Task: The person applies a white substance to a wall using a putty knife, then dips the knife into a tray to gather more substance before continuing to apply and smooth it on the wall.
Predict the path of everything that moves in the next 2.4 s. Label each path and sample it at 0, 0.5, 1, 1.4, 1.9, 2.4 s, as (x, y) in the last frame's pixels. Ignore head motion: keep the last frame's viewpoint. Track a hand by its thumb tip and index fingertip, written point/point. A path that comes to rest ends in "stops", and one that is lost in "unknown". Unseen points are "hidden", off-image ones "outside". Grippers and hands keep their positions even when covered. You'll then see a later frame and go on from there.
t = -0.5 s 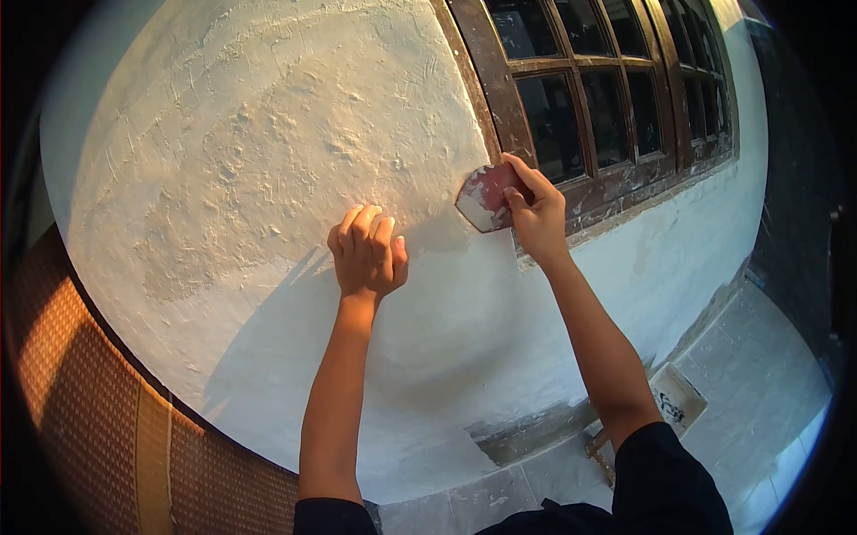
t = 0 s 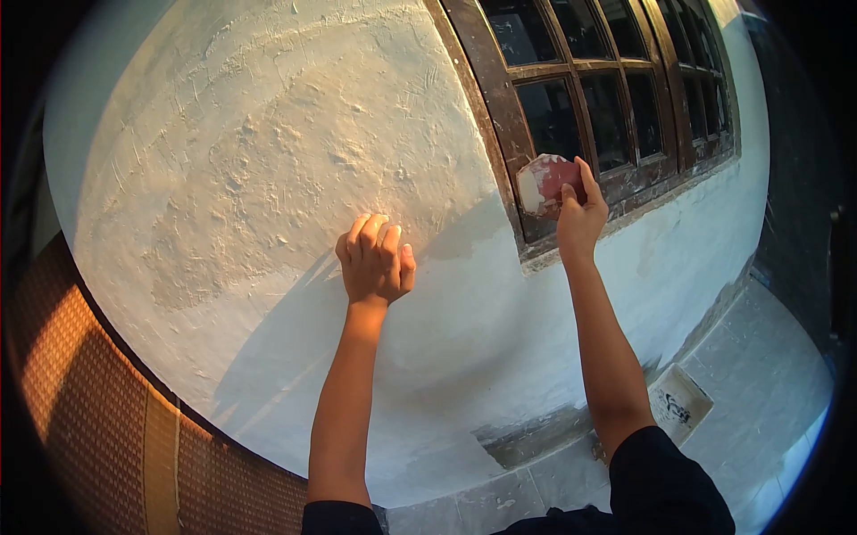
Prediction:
red putty scraper: (549, 185) (484, 235) (564, 239) (625, 281) (693, 329) (713, 378)
left hand: (402, 245)/(396, 227) (404, 247)/(399, 228) (439, 265)/(437, 248) (564, 319)/(569, 305) (656, 350)/(663, 334) (674, 393)/(679, 374)
right hand: (555, 188)/(561, 158) (507, 235)/(501, 197) (581, 240)/(593, 210) (640, 280)/(644, 263) (705, 328)/(709, 317) (724, 379)/(724, 372)

